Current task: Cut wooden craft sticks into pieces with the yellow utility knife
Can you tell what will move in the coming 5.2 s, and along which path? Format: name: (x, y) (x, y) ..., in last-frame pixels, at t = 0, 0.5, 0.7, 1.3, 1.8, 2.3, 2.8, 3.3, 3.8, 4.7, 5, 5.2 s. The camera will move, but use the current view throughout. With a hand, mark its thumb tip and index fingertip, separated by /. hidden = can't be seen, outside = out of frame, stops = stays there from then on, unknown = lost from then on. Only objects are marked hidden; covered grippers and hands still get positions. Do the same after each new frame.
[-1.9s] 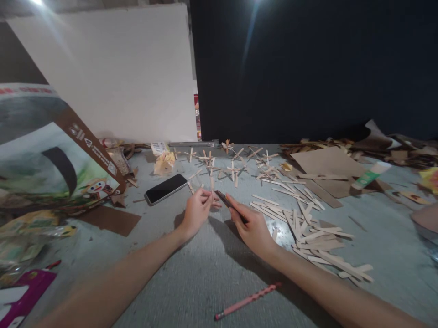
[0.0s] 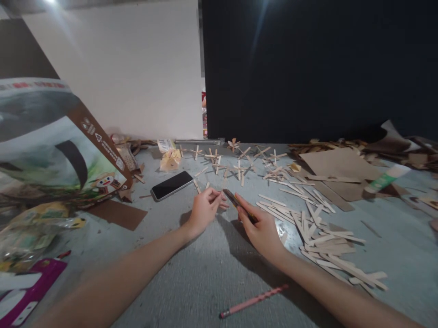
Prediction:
yellow utility knife: (239, 206) (239, 208) (239, 208) (240, 210) (246, 202) (236, 206) (245, 197) (246, 199) (246, 199) (244, 200) (247, 198) (245, 201)
wooden craft stick: (222, 191) (222, 192) (222, 192) (221, 192) (218, 187) (224, 190) (221, 189) (227, 213) (228, 202) (231, 201) (218, 190) (221, 189)
left hand: (226, 193)/(221, 200) (229, 196)/(221, 201) (228, 196)/(220, 201) (226, 194)/(220, 200) (224, 189)/(218, 188) (228, 195)/(223, 197) (220, 189)/(219, 195) (227, 195)/(225, 200) (220, 188)/(220, 190) (238, 205)/(236, 210) (226, 191)/(222, 198) (224, 192)/(223, 199)
right hand: (240, 210)/(234, 195) (240, 212)/(233, 197) (239, 213)/(232, 198) (239, 206)/(233, 196) (244, 208)/(238, 191) (239, 212)/(229, 198) (248, 204)/(241, 188) (246, 203)/(240, 194) (238, 206)/(241, 203) (236, 208)/(241, 209) (244, 203)/(246, 201) (244, 205)/(239, 195)

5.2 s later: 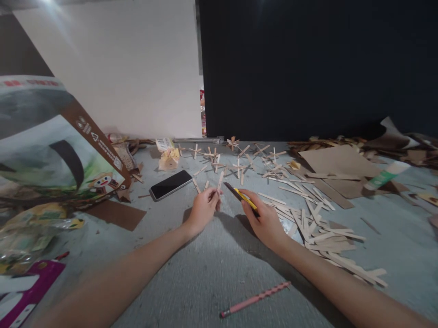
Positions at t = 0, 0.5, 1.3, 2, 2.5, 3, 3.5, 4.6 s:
yellow utility knife: (244, 200) (242, 201) (241, 201) (240, 202) (239, 202) (236, 203) (236, 202) (239, 202)
left hand: (223, 191)/(223, 198) (222, 192)/(221, 206) (219, 195)/(219, 207) (219, 195)/(221, 206) (219, 194)/(220, 206) (222, 191)/(224, 197) (223, 190)/(222, 189) (224, 192)/(222, 191)
right hand: (243, 204)/(238, 194) (244, 205)/(236, 191) (243, 207)/(235, 192) (242, 206)/(234, 194) (240, 205)/(231, 196) (236, 204)/(227, 200) (236, 206)/(230, 195) (240, 204)/(234, 196)

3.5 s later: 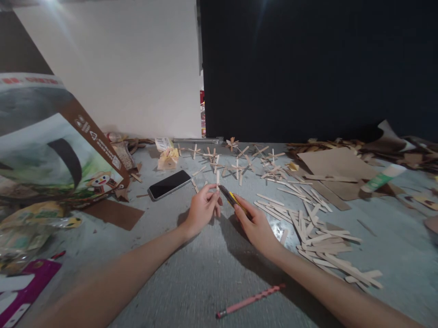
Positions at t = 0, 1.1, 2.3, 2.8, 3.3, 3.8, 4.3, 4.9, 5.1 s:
yellow utility knife: (235, 202) (238, 202) (241, 196) (244, 209) (241, 210) (241, 209) (242, 209) (241, 209) (239, 215)
wooden craft stick: (218, 186) (219, 187) (221, 189) (235, 205) (234, 205) (235, 204) (235, 204) (234, 200) (226, 194)
left hand: (221, 190)/(221, 189) (222, 192)/(221, 191) (226, 193)/(222, 192) (238, 213)/(234, 212) (241, 214)/(229, 214) (239, 211)/(227, 215) (239, 210)/(233, 213) (237, 206)/(233, 206) (234, 200)/(229, 197)
right hand: (234, 206)/(228, 196) (239, 205)/(233, 197) (244, 200)/(237, 200) (239, 209)/(236, 206) (242, 213)/(236, 207) (240, 210)/(236, 207) (240, 210)/(237, 207) (240, 213)/(236, 210) (239, 217)/(233, 212)

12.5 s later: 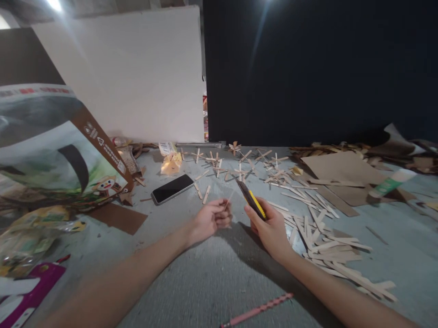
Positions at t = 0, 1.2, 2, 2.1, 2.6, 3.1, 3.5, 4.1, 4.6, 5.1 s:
yellow utility knife: (253, 200) hidden (243, 212) (243, 212) (242, 213) (238, 213) (237, 215) (236, 215) (244, 210) (244, 208)
wooden craft stick: (228, 200) (223, 195) stops
left hand: (230, 207)/(227, 208) (229, 198)/(230, 206) (225, 197)/(224, 209) (224, 197)/(224, 209) (226, 202)/(223, 211) (224, 205)/(223, 210) (223, 206)/(223, 209) (224, 205)/(223, 210) (225, 195)/(220, 207) (225, 193)/(217, 208)

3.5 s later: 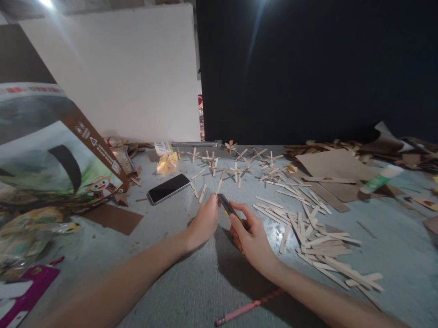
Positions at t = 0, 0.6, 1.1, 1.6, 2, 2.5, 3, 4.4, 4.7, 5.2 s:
yellow utility knife: (231, 213) (231, 213) (237, 208) (238, 206) (237, 205) (233, 221) stops
wooden craft stick: hidden hidden hidden hidden hidden hidden (265, 201) (222, 192) (223, 193) (224, 196)
left hand: (219, 205)/(219, 208) (220, 204)/(218, 209) (221, 194)/(216, 206) (220, 192)/(213, 207) (216, 190)/(211, 205) (216, 193)/(218, 197) (219, 196)/(216, 195) (221, 197)/(224, 192) (222, 197)/(226, 193) unknown
right hand: (229, 213)/(227, 209) (232, 212)/(227, 205) (237, 215)/(230, 198) (238, 213)/(232, 197) (237, 212)/(230, 197) (244, 206)/(241, 203) (262, 207)/(267, 208) (221, 191)/(224, 200) (222, 195)/(220, 201) (224, 197)/(224, 206)

